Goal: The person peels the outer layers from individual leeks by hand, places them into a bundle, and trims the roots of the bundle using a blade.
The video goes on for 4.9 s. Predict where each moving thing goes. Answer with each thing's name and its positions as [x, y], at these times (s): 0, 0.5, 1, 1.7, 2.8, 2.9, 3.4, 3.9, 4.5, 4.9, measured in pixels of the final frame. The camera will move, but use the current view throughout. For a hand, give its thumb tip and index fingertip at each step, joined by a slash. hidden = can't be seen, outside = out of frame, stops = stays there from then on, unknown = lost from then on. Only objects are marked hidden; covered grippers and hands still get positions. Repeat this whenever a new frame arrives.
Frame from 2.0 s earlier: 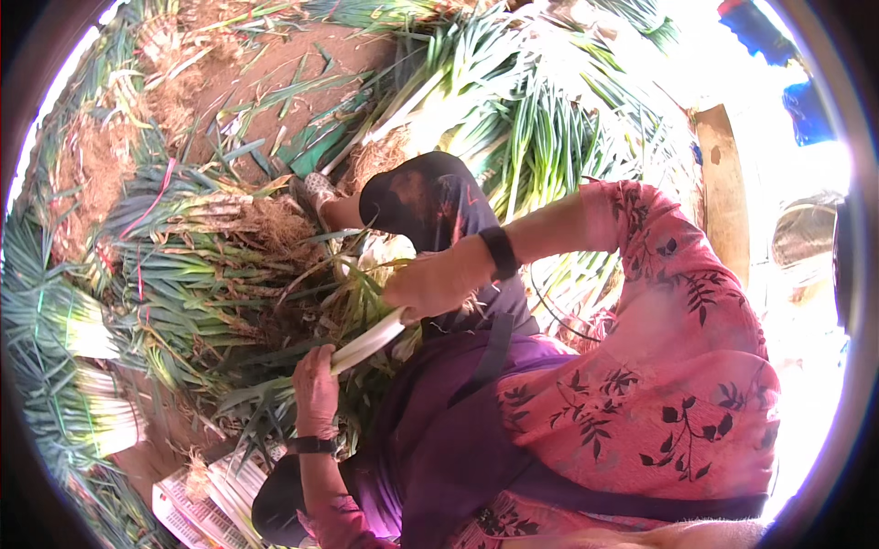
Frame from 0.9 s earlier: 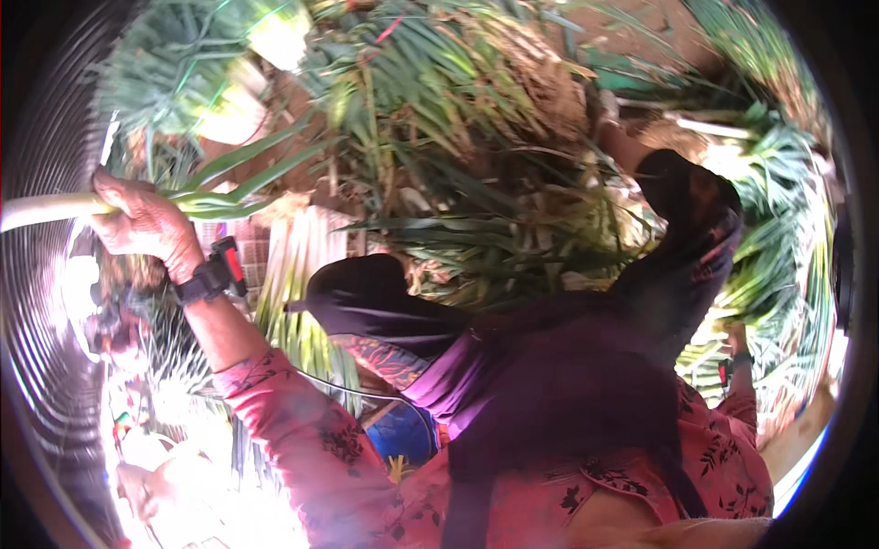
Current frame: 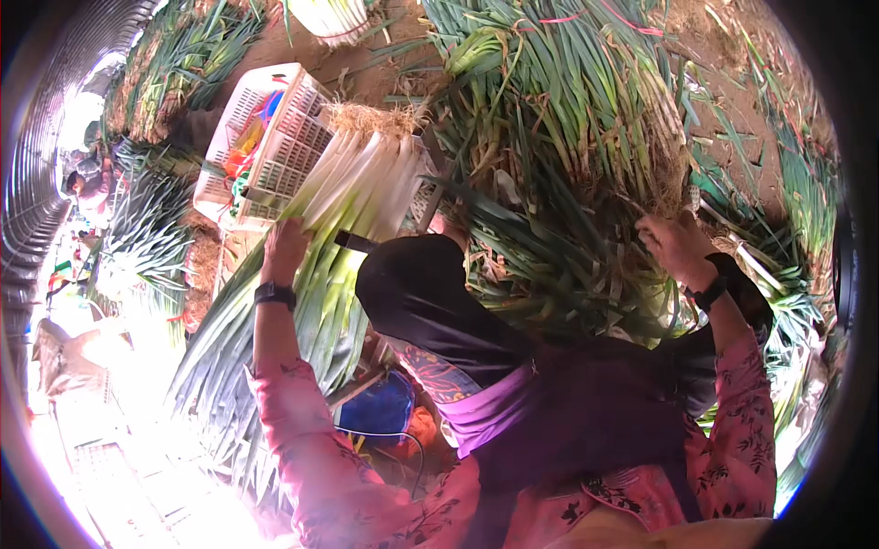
leek with green leaves: hidden hidden hidden [590, 131] [595, 128] [592, 118] [568, 104] [536, 114] [504, 101] [533, 117]
left hand: [313, 229]/[302, 219] [296, 242]/[294, 236] [460, 165]/[462, 142] [564, 201]/[564, 174] [597, 163]/[598, 156] [590, 158]/[595, 162] [531, 87]/[546, 84] [541, 108]/[539, 97] [488, 70]/[493, 42] [516, 82]/[514, 60]
right hand: [647, 237]/[645, 226] [635, 276]/[634, 270] [640, 246]/[645, 244] [589, 163]/[597, 166] [599, 242]/[602, 235] [599, 229]/[603, 221] [585, 219]/[590, 219] [578, 166]/[568, 155] [617, 205]/[614, 192] [569, 200]/[582, 184]

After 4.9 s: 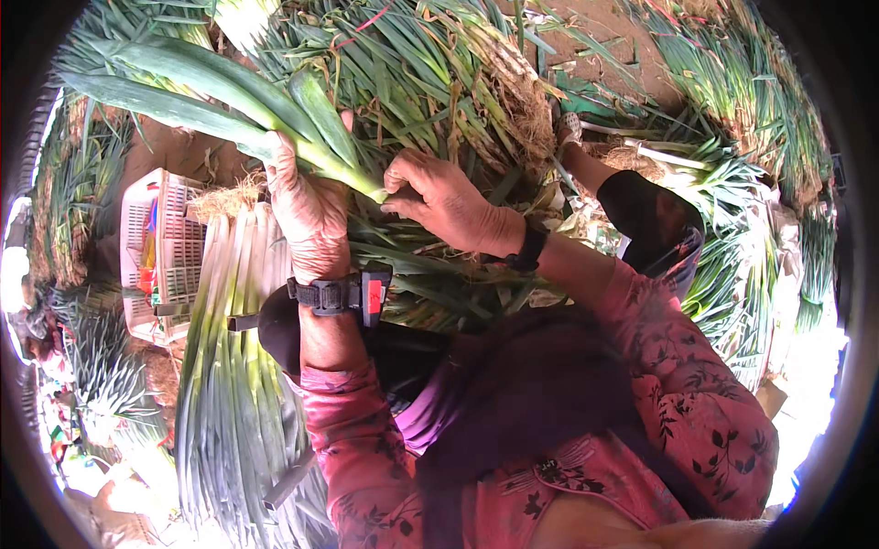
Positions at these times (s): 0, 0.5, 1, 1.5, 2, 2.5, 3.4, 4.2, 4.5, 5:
leek with green leaves: [313, 154] [303, 156] [307, 149] [328, 149] [339, 162] [345, 152] [282, 166] [256, 181] [266, 197] [327, 178]
left hand: [276, 136]/[282, 108] [265, 143]/[265, 118] [267, 138]/[267, 110] [302, 129]/[299, 113] [301, 137]/[315, 116] [302, 133]/[311, 89] [206, 154]/[238, 123] [176, 165]/[209, 111] [194, 176]/[219, 126] [279, 132]/[301, 138]
right hand: [391, 207]/[394, 187] [385, 199]/[383, 174] [362, 160]/[357, 146] [366, 182]/[365, 180] [395, 190]/[391, 195] [410, 208]/[411, 195] [393, 238]/[395, 222] [479, 242]/[468, 224] [407, 250]/[401, 244] [484, 295]/[485, 275]

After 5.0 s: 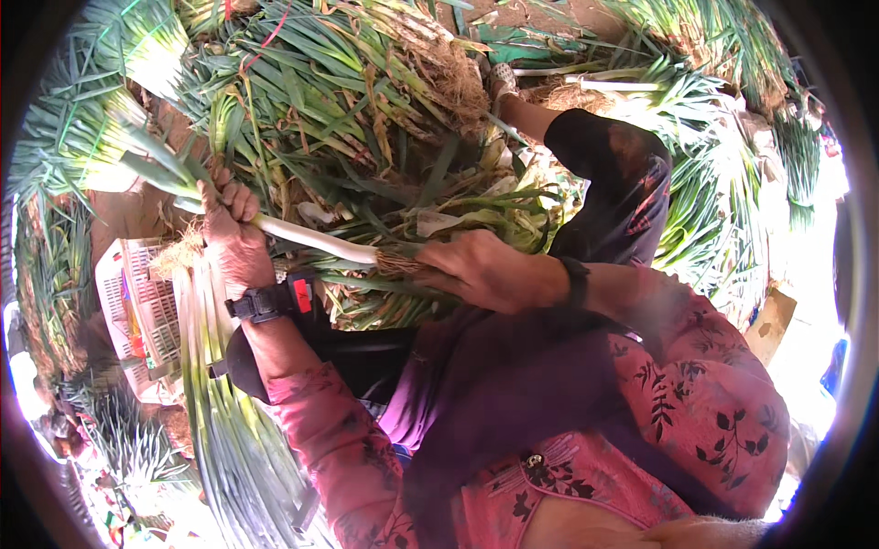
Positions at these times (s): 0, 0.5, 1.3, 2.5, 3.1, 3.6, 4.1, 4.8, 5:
leek with green leaves: [240, 215] [199, 218] [212, 223] [210, 221] [187, 236] [208, 221] [230, 204] [218, 203] [218, 203]
leek with green leaves: hidden hidden [355, 165] [276, 183] [222, 204] [251, 195] [272, 177] [261, 173] [261, 172]
left hand: [193, 181]/[216, 179] [183, 190]/[199, 179] [225, 194]/[245, 190] [247, 182]/[232, 173] [192, 192]/[187, 198] [214, 188]/[220, 182] [256, 179]/[242, 169] [237, 171]/[221, 151] [238, 170]/[220, 150]
right hand: [426, 288]/[423, 267] [422, 164]/[417, 145] [391, 244]/[398, 246] [351, 167]/[338, 174] [400, 153]/[393, 142] [278, 216]/[269, 213] [303, 192]/[292, 190] [346, 209]/[342, 187] [347, 213]/[345, 191]

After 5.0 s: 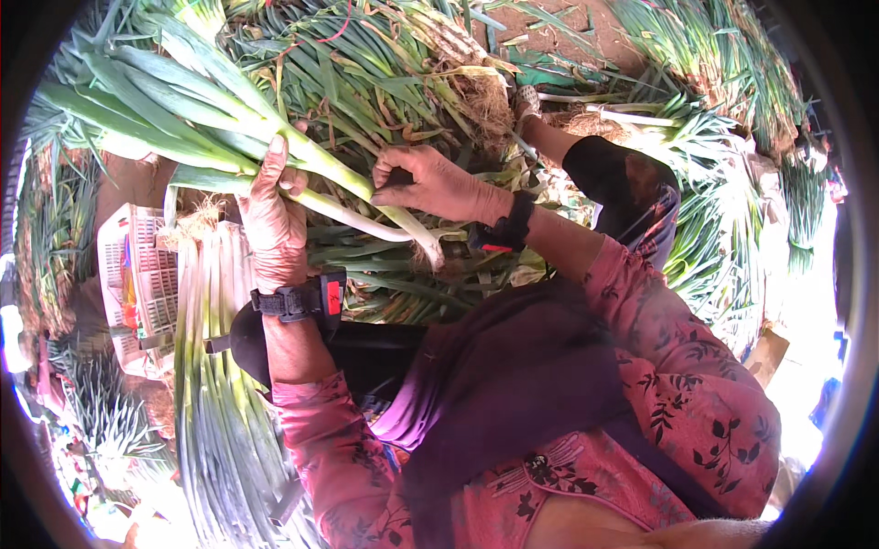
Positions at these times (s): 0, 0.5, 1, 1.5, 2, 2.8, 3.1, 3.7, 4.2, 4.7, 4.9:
leek with green leaves: [254, 170] [256, 175] [252, 175] [175, 218] [187, 204] [177, 201] [178, 198] [191, 195] [190, 191] [164, 212] [172, 205]
leek with green leaves: [302, 148] [299, 149] [290, 147] [192, 177] [212, 169] [201, 173] [208, 177] [216, 183] [221, 181] [189, 196] [197, 190]
left hand: [282, 141]/[264, 120] [281, 141]/[265, 129] [278, 135]/[260, 133] [159, 183]/[157, 187] [177, 172]/[182, 157] [157, 170]/[161, 165] [164, 174]/[175, 154] [183, 166]/[188, 146] [183, 157]/[189, 140] [146, 179]/[153, 162] [158, 167]/[166, 152]
right hand: [378, 203]/[379, 181] [359, 205]/[362, 178] [369, 239]/[374, 235] [482, 249]/[483, 240] [396, 241]/[379, 218] [502, 256]/[506, 247] [402, 188]/[395, 168] [340, 261]/[334, 237] [342, 224]/[355, 215] [433, 241]/[442, 233] [398, 247]/[405, 220]

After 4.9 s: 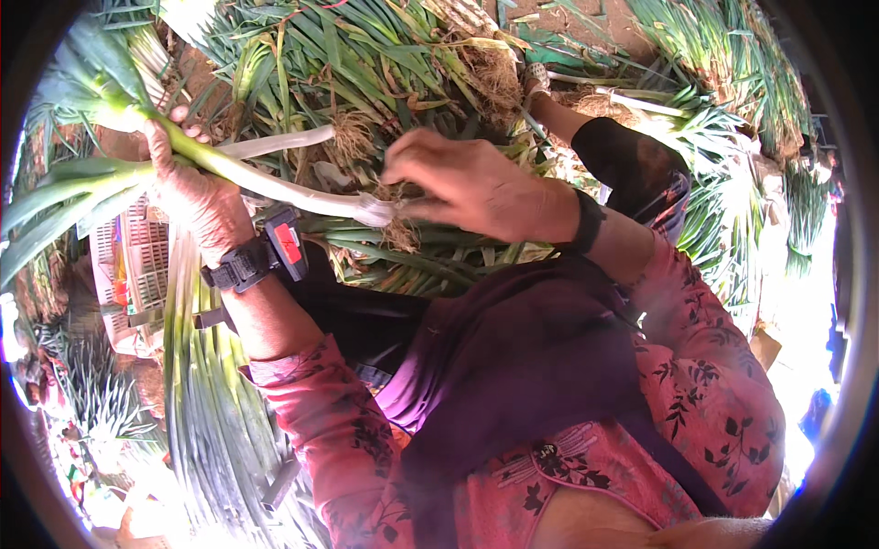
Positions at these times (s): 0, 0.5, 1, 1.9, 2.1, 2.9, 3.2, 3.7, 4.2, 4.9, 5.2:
leek with green leaves: [162, 167] [182, 155] [180, 163] [135, 280] [98, 357] [200, 301] hidden hidden hidden hidden hidden
leek with green leaves: [190, 148] [208, 141] [194, 145] [128, 240] [84, 342] [184, 294] hidden hidden hidden hidden hidden
large leek with green leaves: hidden hidden hidden hidden hidden hidden hidden hidden [411, 36] [442, 51] [394, 56]
left hand: [148, 126]/[158, 111] [168, 114]/[181, 107] [163, 134]/[172, 122] [98, 276]/[95, 247] [82, 487]/[55, 414] [167, 397]/[158, 378] [193, 348]/[167, 334] [204, 345]/[183, 321] [194, 325]/[178, 304] [395, 131]/[395, 97] [386, 164]/[383, 134]
right hand: [407, 214]/[417, 185] [404, 233]/[414, 215] [477, 172]/[472, 157] [314, 218]/[287, 186] [198, 204]/[171, 198] [209, 207]/[201, 217] [177, 218]/[167, 224] [217, 249]/[212, 248] [397, 173]/[387, 163] [465, 105]/[469, 90] [395, 101]/[400, 109]

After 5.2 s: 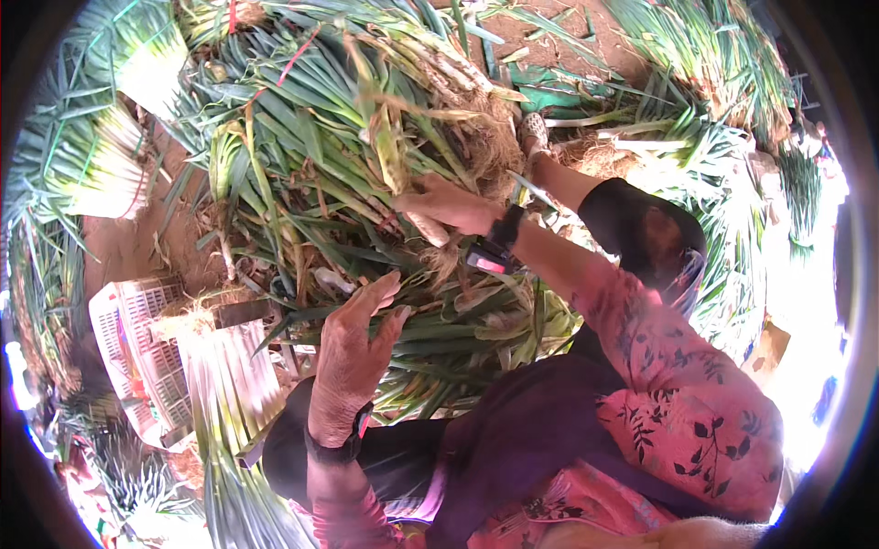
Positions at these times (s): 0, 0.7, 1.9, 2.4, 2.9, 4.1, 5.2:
large leek with green leaves: [389, 151] [352, 385] [254, 291] [238, 225] [299, 120] [208, 228] [216, 311]
left hand: [402, 314]/[392, 275] [315, 287]/[343, 251] [283, 318]/[256, 292] [273, 284]/[243, 286] [251, 273]/[262, 275] [176, 333]/[199, 302] [173, 368]/[222, 334]
right hand: [395, 203]/[401, 203] [398, 448]/[405, 457] [421, 401]/[408, 386] [415, 339]/[400, 319] [405, 294]/[388, 262] [407, 317]/[384, 302] [530, 188]/[532, 190]

